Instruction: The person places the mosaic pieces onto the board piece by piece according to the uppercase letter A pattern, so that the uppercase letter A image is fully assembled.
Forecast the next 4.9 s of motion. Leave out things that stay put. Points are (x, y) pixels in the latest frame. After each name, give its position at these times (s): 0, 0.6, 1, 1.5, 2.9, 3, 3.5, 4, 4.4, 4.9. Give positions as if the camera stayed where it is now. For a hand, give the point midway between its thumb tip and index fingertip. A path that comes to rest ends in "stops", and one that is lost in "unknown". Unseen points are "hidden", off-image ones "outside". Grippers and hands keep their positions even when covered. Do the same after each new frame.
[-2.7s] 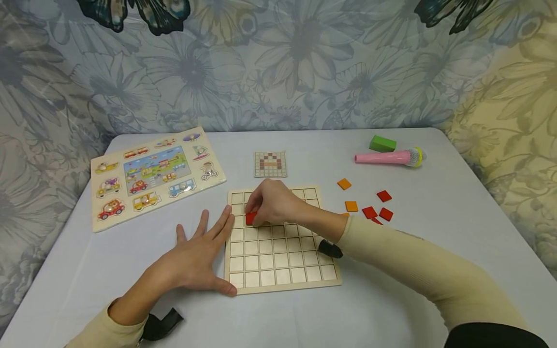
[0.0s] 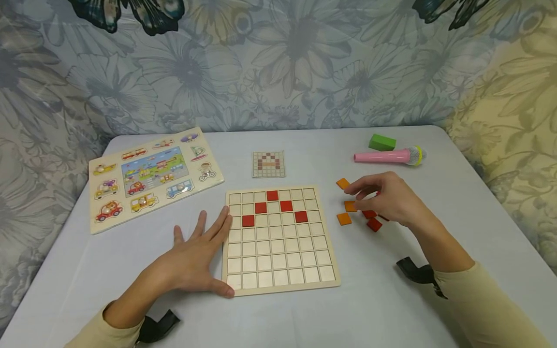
red square mosaic tile: (369, 214) (369, 214) (367, 212) (366, 210) (354, 205) (352, 204) (336, 206) (316, 214) (308, 220) (303, 226)
right hand: (359, 201) (378, 208) (379, 211) (376, 210) (363, 205) (361, 205) (344, 207) (324, 215) (316, 222) (313, 227)

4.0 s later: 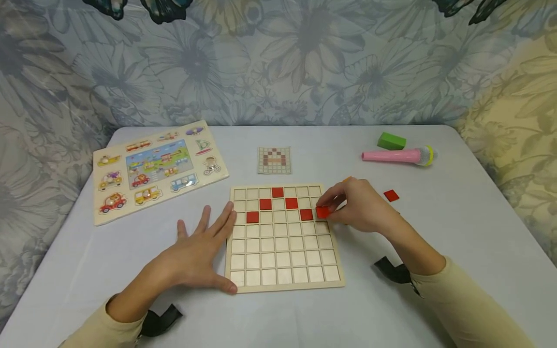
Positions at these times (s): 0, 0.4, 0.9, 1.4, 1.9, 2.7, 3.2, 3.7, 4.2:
red square mosaic tile: (323, 213) (314, 219) (309, 225) stops
right hand: (331, 214) (323, 222) (319, 226) (318, 228) (318, 228) (348, 215) (379, 205) (392, 196) (400, 196)

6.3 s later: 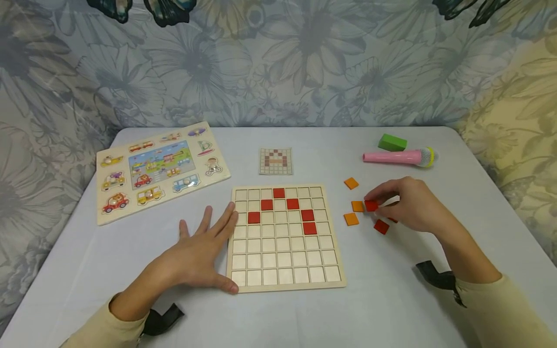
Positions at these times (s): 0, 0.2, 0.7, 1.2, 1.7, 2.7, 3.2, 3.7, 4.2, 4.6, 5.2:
red square mosaic tile: (372, 205) (366, 209) (351, 220) (335, 229) (313, 233) (263, 229) (255, 229) stops
right hand: (380, 207) (375, 211) (359, 222) (342, 231) (322, 235) (271, 233) (264, 233) (262, 233) (263, 234) (275, 232) (335, 220)

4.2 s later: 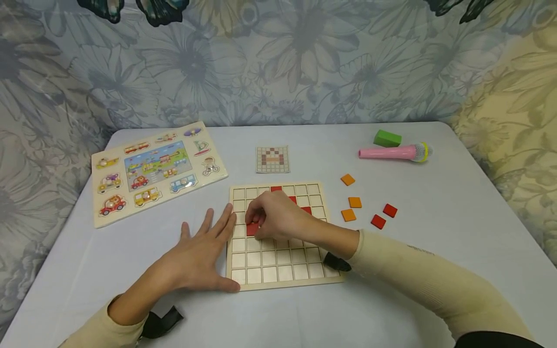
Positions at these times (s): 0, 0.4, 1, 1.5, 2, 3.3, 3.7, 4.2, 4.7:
red square mosaic tile: (378, 221) (378, 221) (378, 221) (378, 221) (378, 221) (374, 219) (361, 218) (343, 223) (327, 226)
right hand: (261, 233) (273, 230) (333, 216) (380, 209) (387, 217) (381, 221) (367, 221) (350, 225) (334, 229)

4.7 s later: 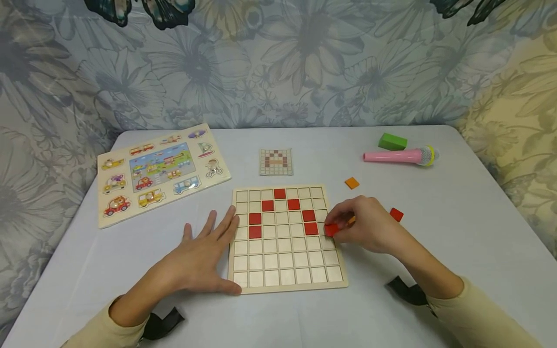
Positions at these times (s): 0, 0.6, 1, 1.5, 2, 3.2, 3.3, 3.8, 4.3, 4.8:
red square mosaic tile: (331, 230) (317, 239) (315, 241) stops
right hand: (338, 233) (325, 242) (325, 244) (323, 245) (322, 245) (358, 228) (365, 225) (392, 213) (407, 211) (403, 216)

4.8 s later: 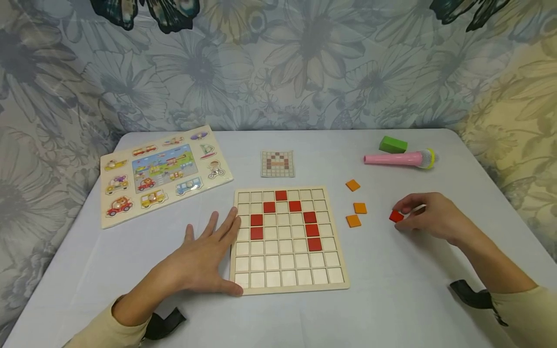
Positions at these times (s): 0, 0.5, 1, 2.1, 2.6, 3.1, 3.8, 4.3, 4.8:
red square mosaic tile: (396, 217) (396, 217) (392, 216) (353, 217) (325, 224) (294, 234) (261, 243) (256, 248) (256, 248)
right hand: (403, 218) (402, 219) (400, 217) (362, 219) (331, 226) (303, 236) (271, 246) (266, 250) (265, 250)

